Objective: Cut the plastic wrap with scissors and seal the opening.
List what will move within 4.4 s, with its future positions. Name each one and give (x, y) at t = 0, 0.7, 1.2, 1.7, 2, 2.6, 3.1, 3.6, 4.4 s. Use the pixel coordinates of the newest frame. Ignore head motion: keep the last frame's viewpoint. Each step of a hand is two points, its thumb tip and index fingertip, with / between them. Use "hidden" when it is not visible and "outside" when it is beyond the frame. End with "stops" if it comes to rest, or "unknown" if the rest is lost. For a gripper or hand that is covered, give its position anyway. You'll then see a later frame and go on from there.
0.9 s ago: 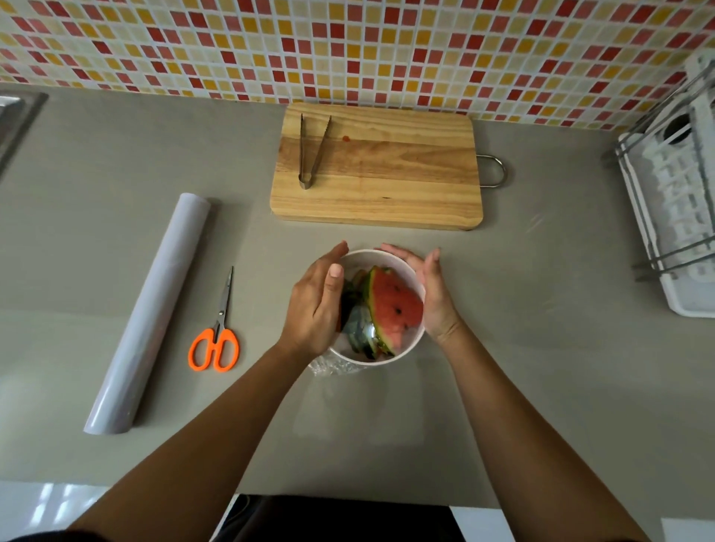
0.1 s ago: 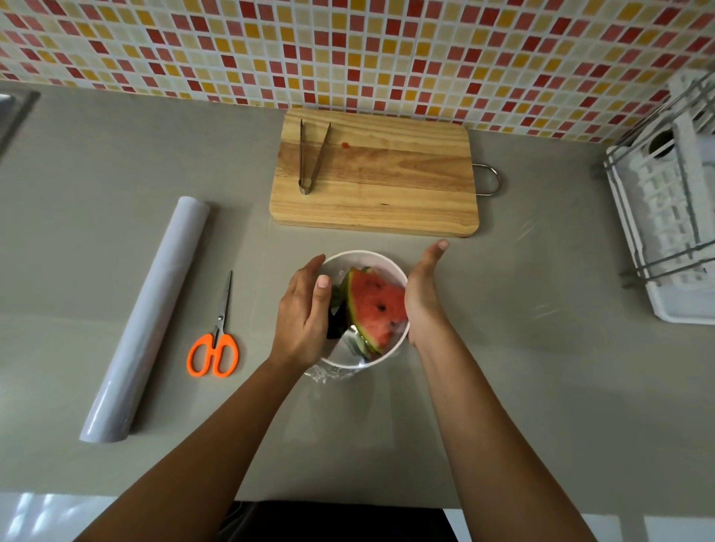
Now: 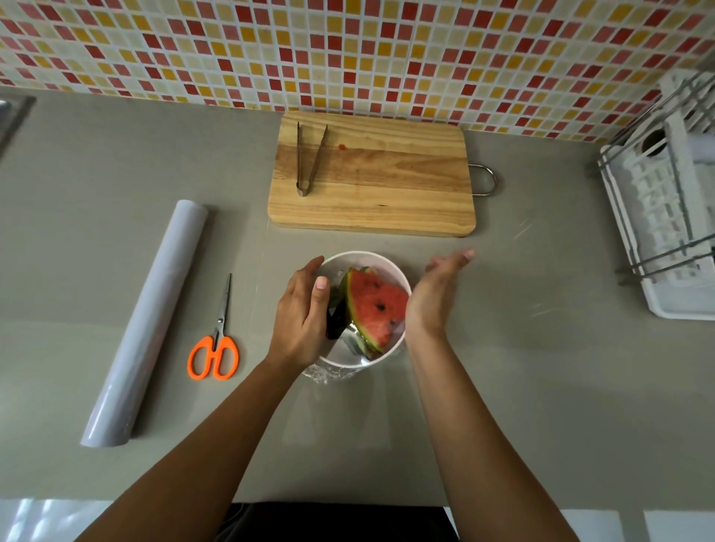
plastic-wrapped bowl of watermelon: (361, 310) (364, 307) (363, 296) (365, 289) (369, 291) (366, 304) (369, 299) (359, 305) (364, 303)
left hand: (320, 278)/(322, 258) (320, 277)/(323, 262) (321, 273)/(314, 255) (286, 258)/(311, 256) (271, 265)/(295, 257) (312, 262)/(326, 251) (308, 263)/(336, 260) (294, 280)/(322, 278) (288, 305)/(324, 289)
right hand: (469, 251)/(428, 254) (431, 322)/(393, 315) (446, 306)/(417, 311) (460, 258)/(436, 251) (493, 275)/(457, 229) (424, 270)/(405, 243) (449, 252)/(392, 257) (444, 250)/(395, 283) (458, 303)/(424, 285)

